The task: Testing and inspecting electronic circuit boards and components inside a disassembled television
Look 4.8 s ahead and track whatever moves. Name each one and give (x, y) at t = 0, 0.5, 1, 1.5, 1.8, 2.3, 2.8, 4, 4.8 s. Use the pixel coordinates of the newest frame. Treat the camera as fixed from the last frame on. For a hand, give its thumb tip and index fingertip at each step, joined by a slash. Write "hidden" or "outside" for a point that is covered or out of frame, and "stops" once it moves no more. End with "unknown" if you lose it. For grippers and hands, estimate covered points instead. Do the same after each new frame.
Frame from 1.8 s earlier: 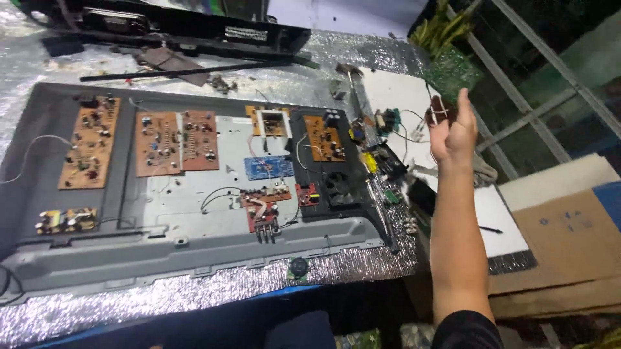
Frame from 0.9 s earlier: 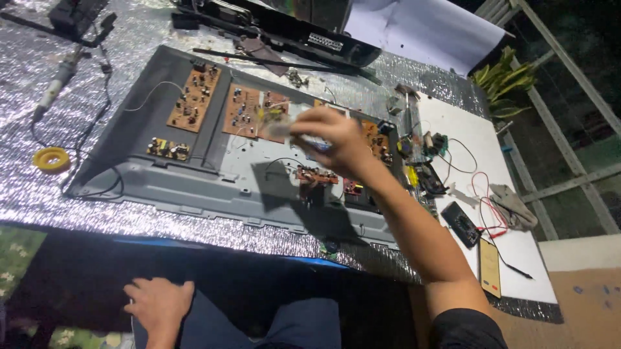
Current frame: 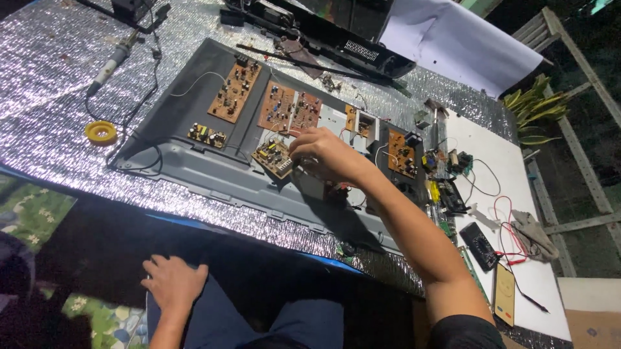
tan circuit board with green underside and wired socket: (275, 158) (274, 164) (275, 162) (276, 165) (277, 163) (288, 159) (280, 152) (270, 150) (264, 150)
left hand: (203, 265)/(174, 270) (201, 267)/(173, 271) (203, 279)/(193, 262) (260, 233)/(257, 204) (282, 212)/(284, 186) (302, 211)/(303, 184) (309, 210)/(311, 183) (299, 198)/(279, 163) (293, 189)/(257, 161)
right hand: (302, 167)/(292, 162) (325, 147)/(317, 138) (321, 150)/(314, 142) (329, 146)/(323, 140) (325, 149)/(317, 142) (329, 137)/(321, 133) (315, 126)/(301, 123) (290, 122)/(283, 119) (282, 115)/(269, 101)

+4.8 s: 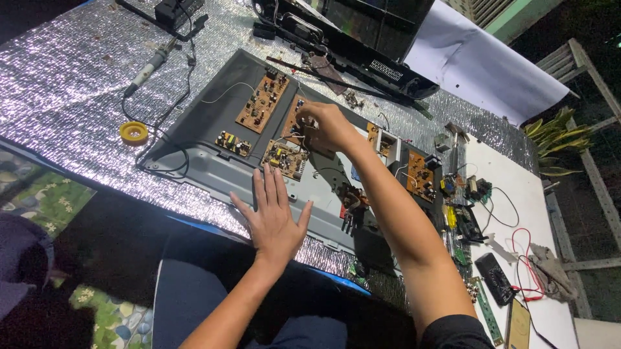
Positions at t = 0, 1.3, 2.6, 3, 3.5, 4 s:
right hand: (306, 128)/(296, 114) (299, 129)/(293, 122) (299, 118)/(296, 108) (311, 124)/(311, 117) (305, 122)/(299, 115) (303, 121)/(298, 114)

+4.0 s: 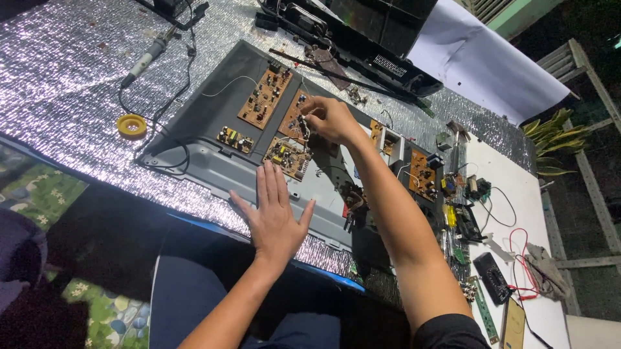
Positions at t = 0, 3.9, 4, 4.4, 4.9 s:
small yellow and black transformer: (448, 183) (450, 201) (450, 198) (488, 178) (360, 148)
right hand: (308, 118)/(303, 111) (445, 207)/(452, 193) (446, 204)/(451, 193) (478, 174)/(493, 169) (368, 157)/(361, 140)

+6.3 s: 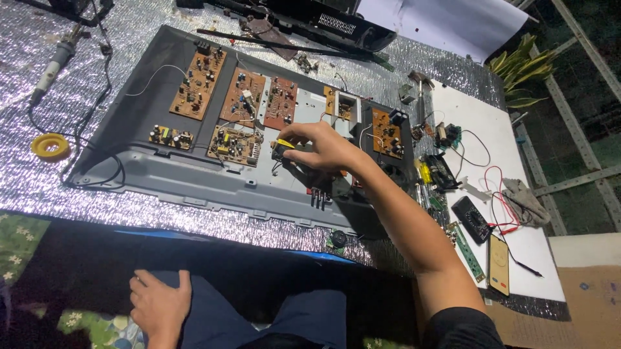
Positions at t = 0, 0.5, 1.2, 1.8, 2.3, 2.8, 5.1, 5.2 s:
teal circuit board with black components: (448, 135) (448, 135) (448, 135) (448, 135) (448, 135) (448, 135) (461, 136) (459, 139)
left hand: (183, 273)/(136, 275) (183, 274)/(136, 275) (183, 274)/(138, 276) (184, 273)/(137, 276) (184, 274)/(138, 277) (186, 278)/(162, 267) unknown
right hand: (287, 156)/(280, 140) (309, 151)/(302, 137) (309, 154)/(313, 153) (316, 144)/(315, 141) (316, 145)/(319, 145) (309, 143)/(311, 143) (457, 148)/(468, 141) (462, 152)/(471, 142)

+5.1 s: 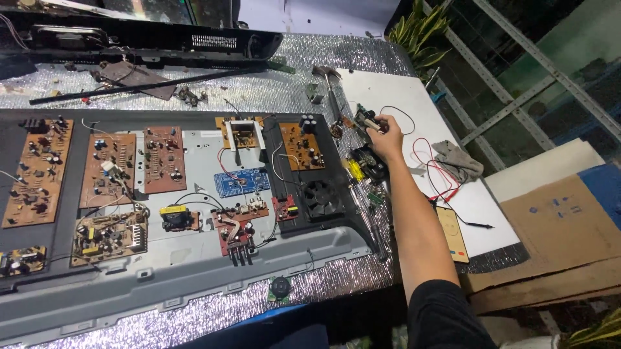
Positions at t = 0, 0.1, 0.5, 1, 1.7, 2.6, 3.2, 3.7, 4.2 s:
small yellow and black transformer: (177, 218) (177, 218) (177, 218) (177, 218) (177, 218) (177, 218) (167, 221) (308, 266) (328, 268)
teal circuit board with black components: (367, 119) (365, 123) (379, 120) (407, 150) (206, 268) outside outside outside outside
right hand: (369, 131)/(377, 120) (374, 133)/(379, 121) (389, 137)/(384, 137) (415, 188)/(428, 176) (228, 305)/(229, 299) outside (155, 237)/(143, 222) (307, 281)/(300, 256) (331, 276)/(322, 257)

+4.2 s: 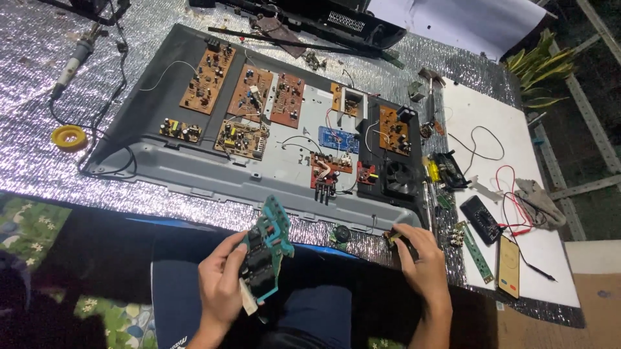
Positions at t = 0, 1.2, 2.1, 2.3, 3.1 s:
teal circuit board with black components: (265, 252) (290, 228) (261, 235) (259, 232) (269, 253)
left hand: (241, 252)/(252, 235) (274, 215)/(287, 211) (239, 236)/(249, 223) (237, 236)/(246, 225) (255, 264)/(257, 238)
right hand: (397, 245)/(395, 226) (305, 260)/(309, 226) (273, 286)/(269, 246) (259, 294)/(267, 238) (312, 290)/(291, 252)

